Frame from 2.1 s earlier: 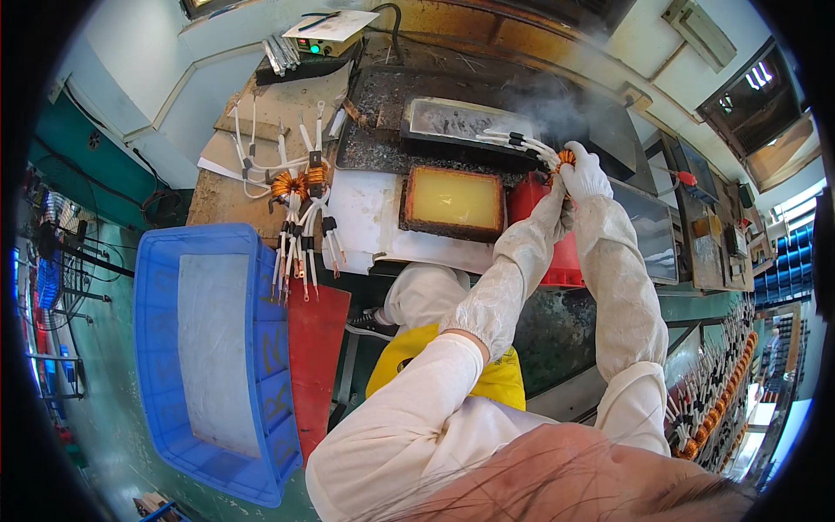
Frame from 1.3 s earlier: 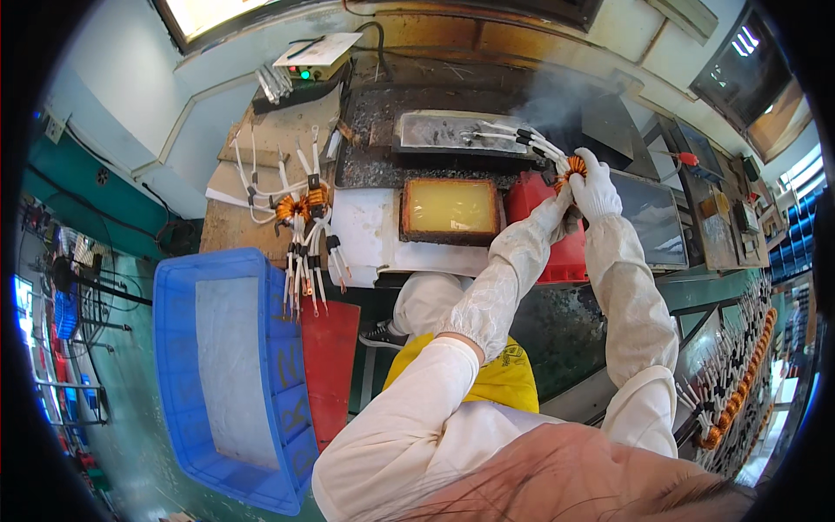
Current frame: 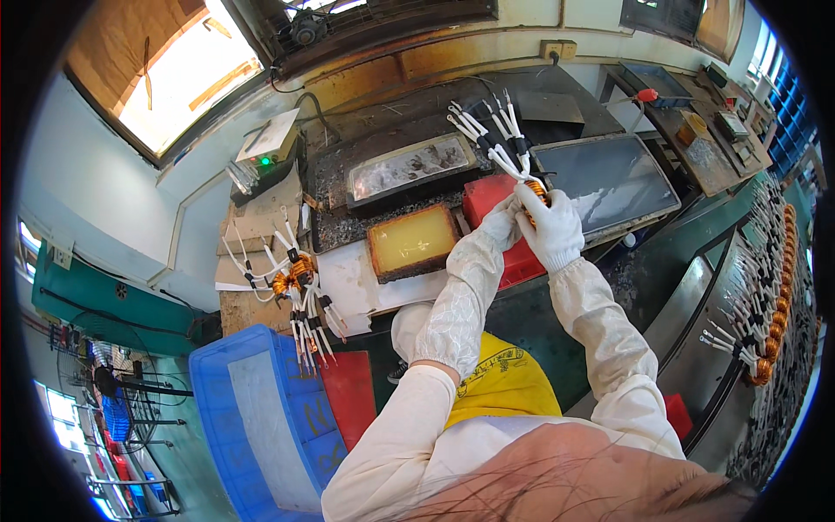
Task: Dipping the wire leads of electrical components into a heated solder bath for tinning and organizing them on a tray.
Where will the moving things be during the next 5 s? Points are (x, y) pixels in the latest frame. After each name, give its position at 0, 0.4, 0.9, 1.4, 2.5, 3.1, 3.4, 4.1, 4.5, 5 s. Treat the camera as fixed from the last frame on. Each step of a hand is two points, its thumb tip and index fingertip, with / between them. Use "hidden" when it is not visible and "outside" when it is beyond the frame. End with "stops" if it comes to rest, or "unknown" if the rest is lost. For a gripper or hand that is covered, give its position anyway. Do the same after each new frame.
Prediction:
copper toroidal coil with white leads: (534, 194) (546, 189) (545, 210) (556, 235) (555, 228) stops
left hand: (515, 195)/(529, 189) (527, 194)/(531, 187) (524, 256)/(525, 234) (530, 265)/(523, 237) (524, 219)/(518, 209) (529, 174)/(527, 169) (543, 178)/(539, 168) (538, 211)/(523, 185) (540, 231)/(529, 191) (543, 231)/(532, 199)
right hand: (527, 215)/(523, 187) (543, 201)/(549, 168) (540, 221)/(552, 189) (549, 241)/(572, 220) (546, 235)/(570, 216) (543, 236)/(567, 216) (543, 234)/(567, 215) (542, 233)/(565, 213) (548, 237)/(567, 216) (549, 239)/(570, 219)

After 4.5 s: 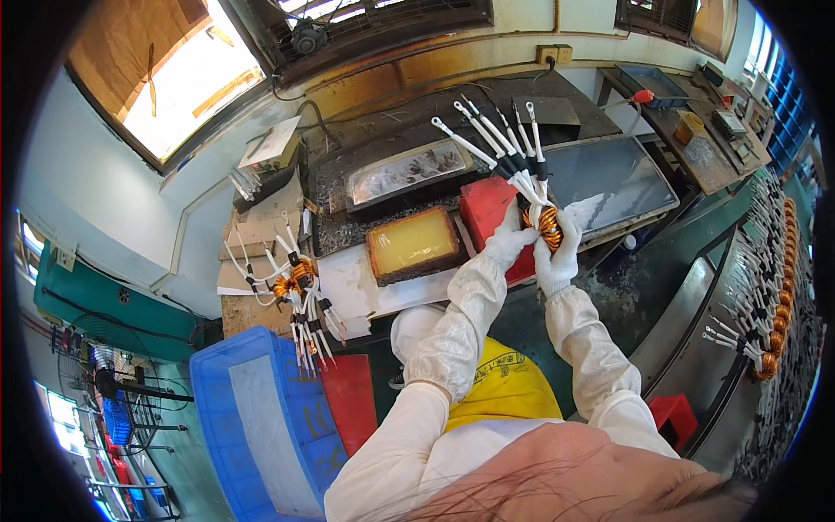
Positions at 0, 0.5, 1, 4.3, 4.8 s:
copper toroidal coil with white leads: (548, 224) (551, 227) (540, 225) (522, 231) (544, 238)
left hand: (536, 231)/(524, 192) (539, 231)/(528, 200) (528, 231)/(524, 199) (518, 231)/(513, 203) (531, 240)/(525, 205)

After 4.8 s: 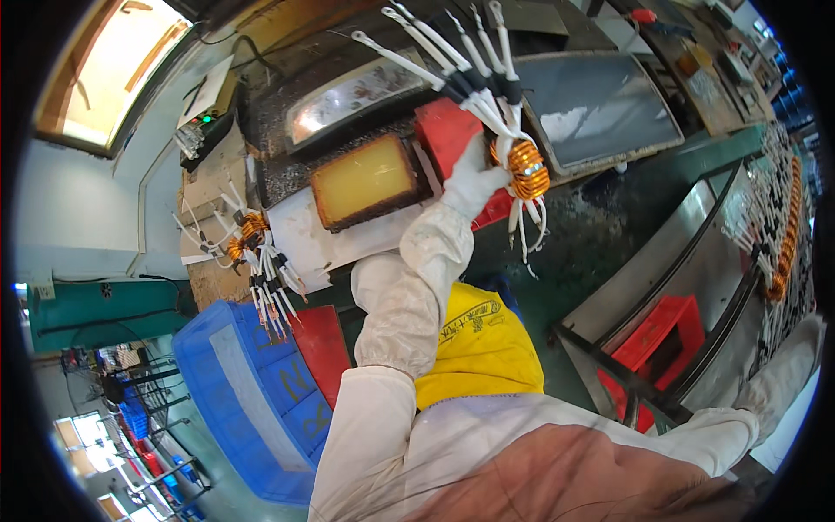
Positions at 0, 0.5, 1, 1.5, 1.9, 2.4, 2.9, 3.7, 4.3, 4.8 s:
copper toroidal coil with white leads: (524, 168) (540, 157) (537, 154) (522, 145) (517, 142) (516, 144) (527, 154) stops
left hand: (508, 172)/(500, 127) (519, 165)/(509, 123) (521, 163)/(515, 124) (523, 150)/(511, 120) (525, 147)/(514, 119) (525, 152)/(513, 121) (519, 158)/(510, 120) (520, 161)/(507, 122) unknown

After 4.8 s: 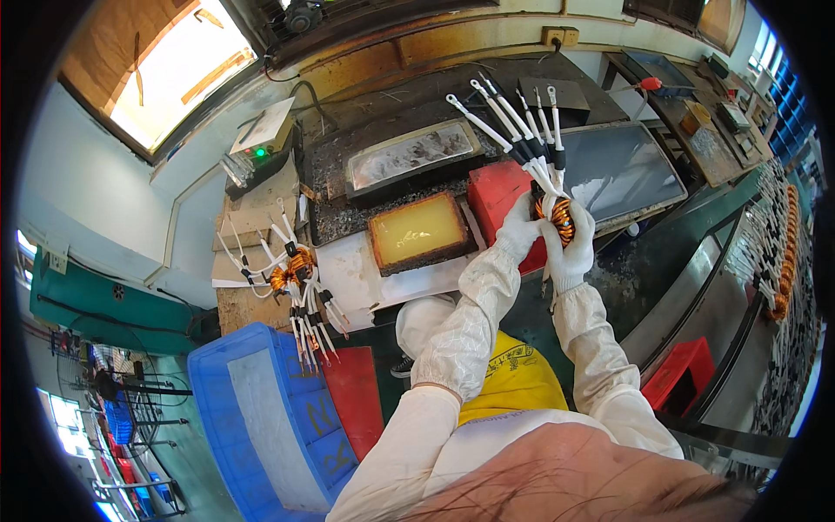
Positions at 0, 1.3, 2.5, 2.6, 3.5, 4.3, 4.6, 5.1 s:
copper toroidal coil with white leads: (558, 219) (759, 269) (762, 338) (765, 338) (770, 306) hidden hidden hidden
left hand: (551, 221)/(543, 188) (535, 207)/(538, 193) (530, 209)/(534, 195) (531, 209)/(534, 196) (525, 212)/(524, 200) (400, 309)/(405, 299) (361, 344)/(366, 334) (313, 356)/(306, 358)
right hand: (548, 225)/(573, 204) (763, 275)/(764, 255) (751, 338)/(771, 329) (754, 336)/(772, 327) (752, 308)/(766, 317) (685, 275)/(686, 270) (534, 337)/(511, 320) (442, 356)/(418, 362)

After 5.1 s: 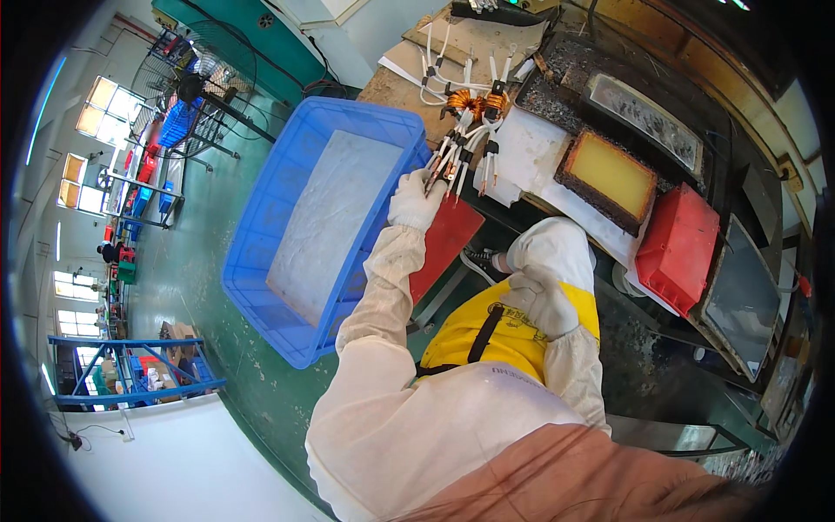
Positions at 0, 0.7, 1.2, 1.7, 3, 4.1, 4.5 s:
copper toroidal coil with white leads: (462, 102) (463, 103) (467, 105) (458, 109) (542, 168) (567, 344) (557, 346)
left hand: (438, 182)/(427, 178) (465, 212)/(449, 210) (472, 166)/(471, 171) (498, 133)/(483, 130) (517, 196)/(515, 177) (531, 331)/(543, 318) (533, 331)/(545, 320)
right hand: (548, 283)/(523, 268) (547, 275)/(517, 259) (540, 274)/(516, 260) (537, 278)/(512, 263) (683, 310)/(672, 288) (653, 373)/(659, 361) (629, 389)/(626, 385)

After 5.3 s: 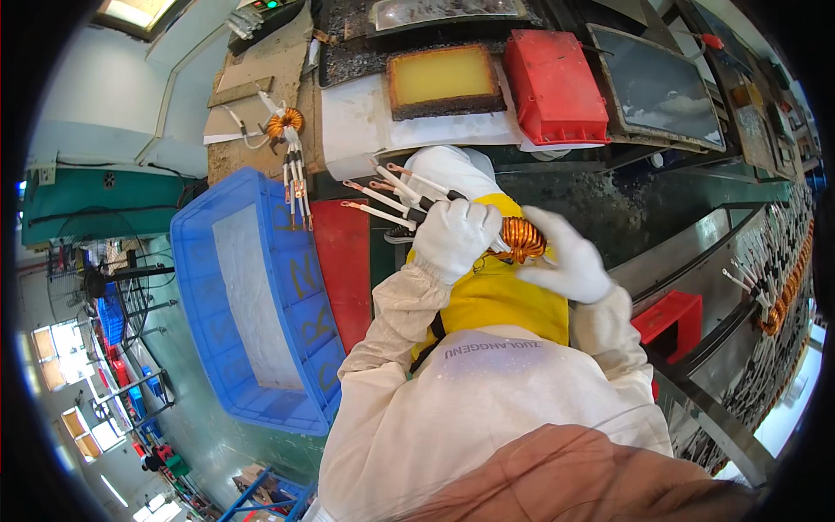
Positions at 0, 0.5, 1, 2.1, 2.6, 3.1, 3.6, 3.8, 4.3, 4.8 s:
copper toroidal coil with white leads: (518, 239) (510, 215) (513, 212) stops
left hand: (484, 224)/(483, 218) (481, 237)/(490, 221) (414, 233)/(421, 217) (375, 242)/(386, 218) (416, 192)/(421, 183) (409, 186)/(416, 180) (398, 188)/(404, 181) (396, 187)/(411, 180) (381, 183)/(400, 176) (378, 185)/(398, 177)
right hand: (534, 266)/(541, 211) (516, 228)/(512, 192) (521, 225)/(516, 191) stops

